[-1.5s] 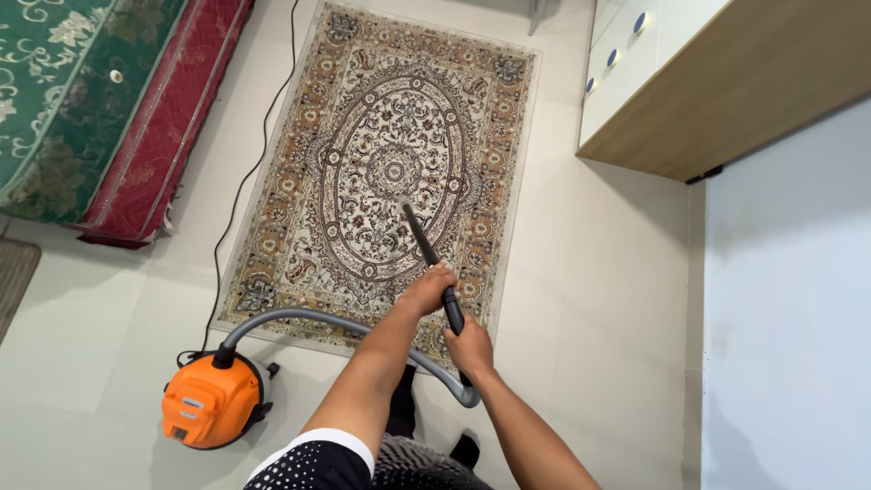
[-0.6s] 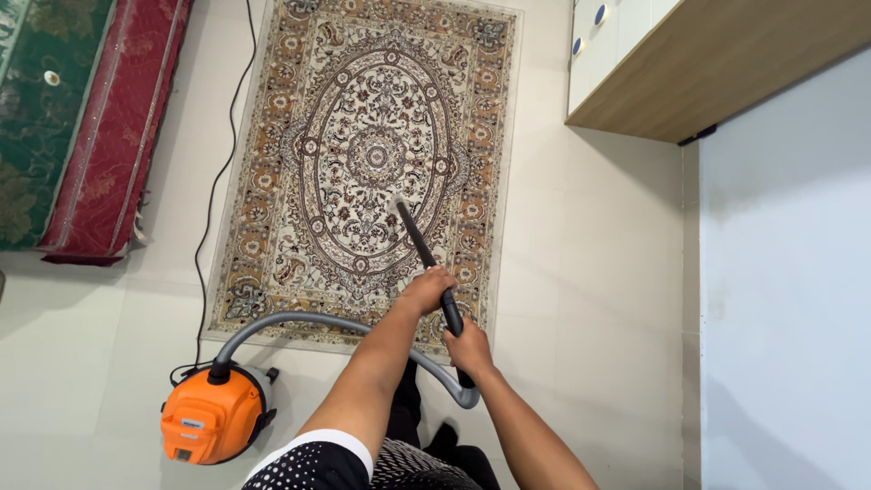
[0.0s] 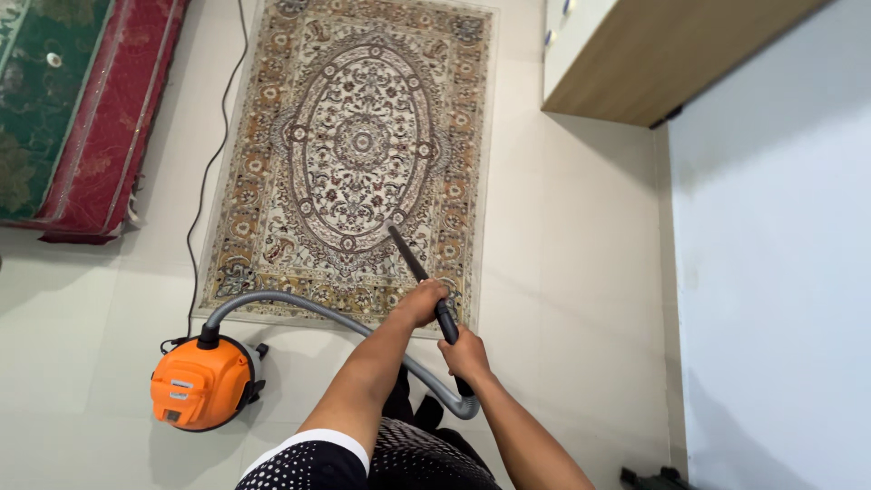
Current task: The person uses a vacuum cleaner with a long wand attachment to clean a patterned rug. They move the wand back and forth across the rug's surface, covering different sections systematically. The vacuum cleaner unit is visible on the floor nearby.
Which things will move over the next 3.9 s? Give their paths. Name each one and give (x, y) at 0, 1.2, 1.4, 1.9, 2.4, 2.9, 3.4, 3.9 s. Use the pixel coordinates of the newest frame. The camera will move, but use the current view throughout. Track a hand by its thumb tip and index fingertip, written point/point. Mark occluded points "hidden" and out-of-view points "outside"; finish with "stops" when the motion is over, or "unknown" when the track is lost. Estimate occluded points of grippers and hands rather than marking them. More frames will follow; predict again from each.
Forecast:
black vacuum wand with grey hose: (431, 291) (434, 277) (428, 255) (408, 224) (409, 231) (414, 262) (427, 302) (434, 317)
left hand: (439, 304)/(442, 301) (437, 286)/(445, 280) (435, 268)/(443, 260) (413, 237)/(418, 234) (416, 245)/(420, 244) (417, 278)/(425, 272) (431, 314)/(440, 307) (435, 329)/(442, 321)
right hand: (440, 342)/(451, 339) (439, 334)/(447, 338) (435, 313)/(441, 314) (415, 272)/(422, 274) (413, 282)/(419, 282) (419, 313)/(426, 312) (441, 359)/(448, 359) (451, 376)/(456, 371)

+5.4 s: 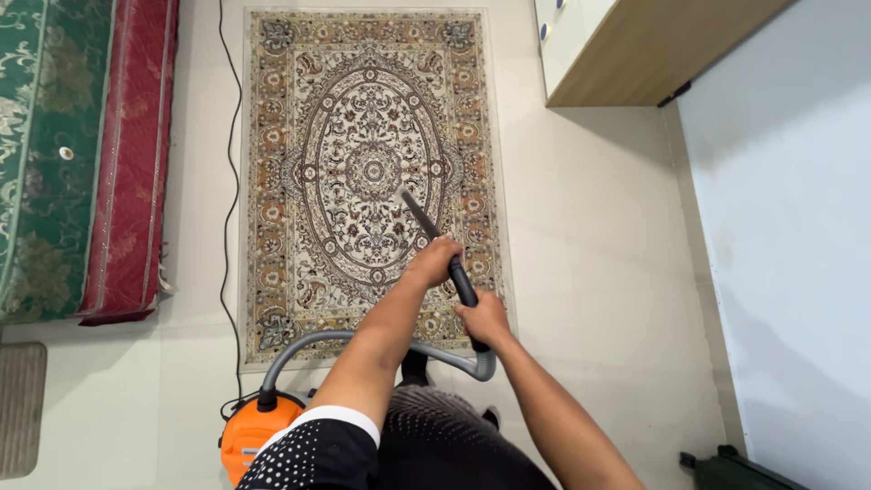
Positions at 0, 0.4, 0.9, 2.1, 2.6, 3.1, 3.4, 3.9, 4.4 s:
black vacuum wand with grey hose: (445, 253) (438, 226) (437, 238) (477, 338) (467, 343) (444, 297) (438, 271) (433, 262) (439, 261)
left hand: (451, 260)/(459, 255) (439, 234)/(445, 231) (440, 252)/(445, 248) (472, 344)/(481, 338) (465, 347)/(474, 337) (447, 305)/(458, 293) (441, 288)/(448, 277) (435, 277)/(443, 269) (444, 275)/(450, 268)
right hand: (457, 307)/(464, 307) (445, 273)/(452, 274) (446, 285)/(453, 283) (495, 396)/(501, 391) (487, 408)/(495, 408) (464, 357)/(471, 356) (456, 326)/(464, 326) (450, 310)/(457, 310) (456, 308)/(463, 309)

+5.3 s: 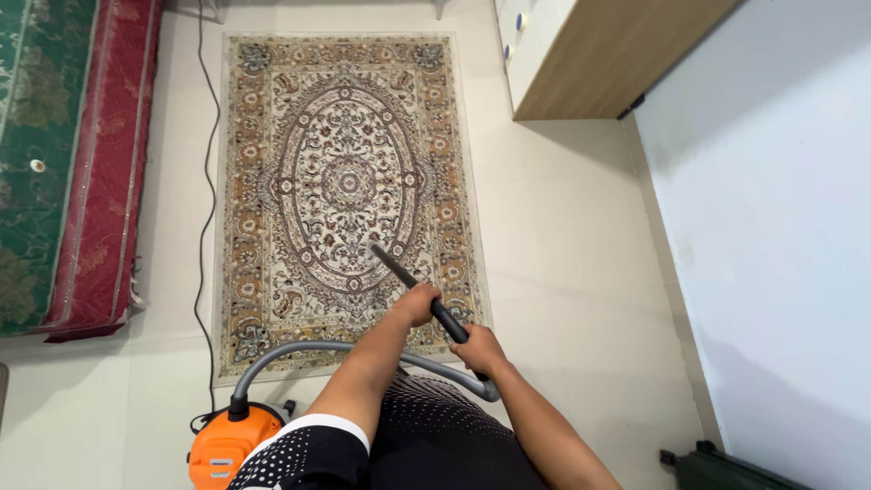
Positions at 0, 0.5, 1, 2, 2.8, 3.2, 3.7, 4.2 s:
black vacuum wand with grey hose: (427, 298) (438, 319) (449, 345) (444, 302) (424, 229) (420, 199) (414, 203) (412, 216)
left hand: (431, 310)/(437, 303) (438, 329)/(446, 324) (447, 353)/(456, 346) (444, 312)/(451, 303) (428, 242)/(434, 236) (423, 212)/(429, 210) (418, 220)/(426, 213) (416, 231)/(424, 225)
right hand: (450, 346)/(455, 339) (463, 370)/(469, 365) (476, 399)/(481, 395) (469, 346)/(474, 347) (428, 276)/(435, 278) (417, 241)/(424, 245) (412, 242)/(418, 246) (412, 256)/(417, 259)

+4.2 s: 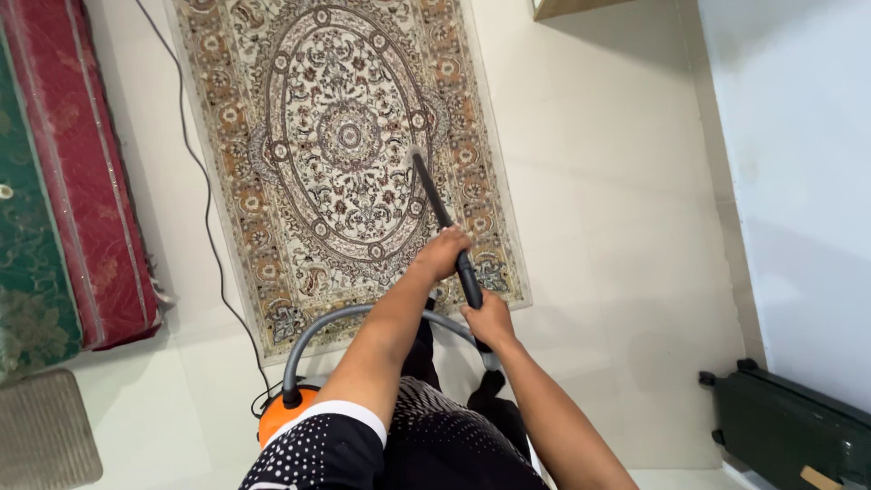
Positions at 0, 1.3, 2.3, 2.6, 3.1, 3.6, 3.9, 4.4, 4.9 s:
black vacuum wand with grey hose: (453, 244) (495, 296) (479, 336) (478, 361) (472, 337) (454, 263) (452, 254) (468, 297) (497, 359)
left hand: (458, 254)/(467, 247) (496, 298)/(504, 291) (480, 345)/(487, 344) (481, 369)/(487, 369) (474, 339)/(483, 337) (456, 273)/(462, 272) (453, 271)/(460, 270) (468, 308)/(474, 307) (498, 363)/(504, 364)
right hand: (464, 307)/(470, 305) (508, 356)/(515, 358) (485, 403)/(491, 400) (487, 431)/(492, 426) (476, 408)/(481, 411) (442, 326)/(448, 330) (439, 319)/(443, 321) (463, 362)/(469, 363) (506, 427)/(510, 425)

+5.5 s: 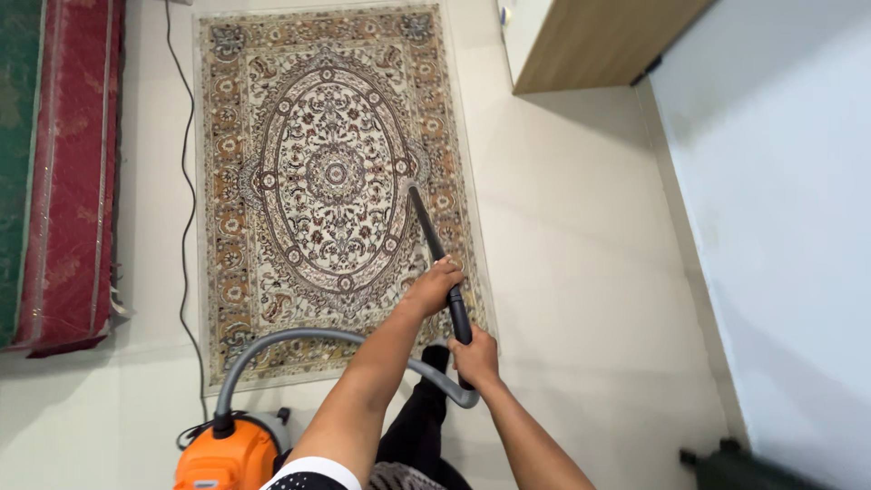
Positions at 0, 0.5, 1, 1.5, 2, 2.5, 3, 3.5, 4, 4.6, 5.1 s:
black vacuum wand with grey hose: (445, 275) (448, 228) (463, 256) (486, 309) (507, 342) (511, 336) (480, 272) (470, 240) (472, 264) (487, 315) (489, 356)
left hand: (448, 292)/(460, 283) (450, 242)/(458, 236) (466, 272)/(474, 265) (488, 320)/(493, 316) (509, 353)/(514, 348) (510, 342)/(516, 339) (485, 285)/(490, 280) (474, 252)/(480, 248) (474, 278)/(482, 269) (488, 324)/(495, 318) (492, 359)/(497, 355)
right hand: (452, 340)/(459, 343) (459, 282)/(464, 280) (482, 312)/(485, 309) (514, 370)/(517, 366) (543, 407)/(547, 404) (544, 400)/(550, 401) (508, 329)/(515, 331) (492, 292)/(497, 293) (494, 318)/(497, 317) (508, 376)/(513, 374) (511, 421)/(516, 419)

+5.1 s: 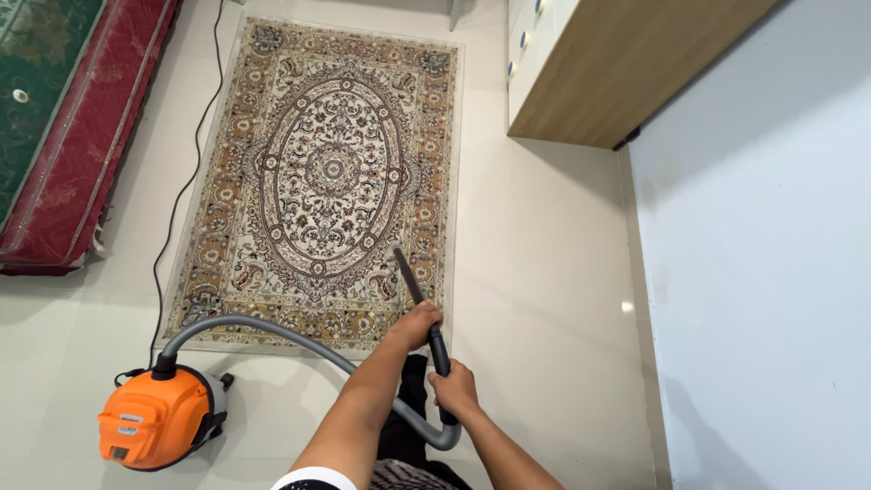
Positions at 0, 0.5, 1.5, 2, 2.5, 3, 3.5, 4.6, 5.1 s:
black vacuum wand with grey hose: (427, 320) (404, 315) (386, 202) (381, 199) (346, 235) (317, 251) (327, 205) (338, 120) (309, 127)
left hand: (431, 329)/(436, 325) (410, 326)/(417, 321) (389, 215)/(397, 212) (381, 212)/(388, 212) (345, 251)/(353, 249) (320, 270)/(326, 268) (329, 223)/(336, 222) (333, 131)/(338, 131) (302, 140)/(305, 139)
right hand: (432, 374)/(437, 375) (405, 376)/(414, 380) (375, 246)/(379, 250) (361, 241)/(365, 245) (317, 280)/(320, 286) (278, 296)/(281, 302) (289, 247)/(292, 252) (297, 142)/(299, 146) (260, 149)/(263, 154)

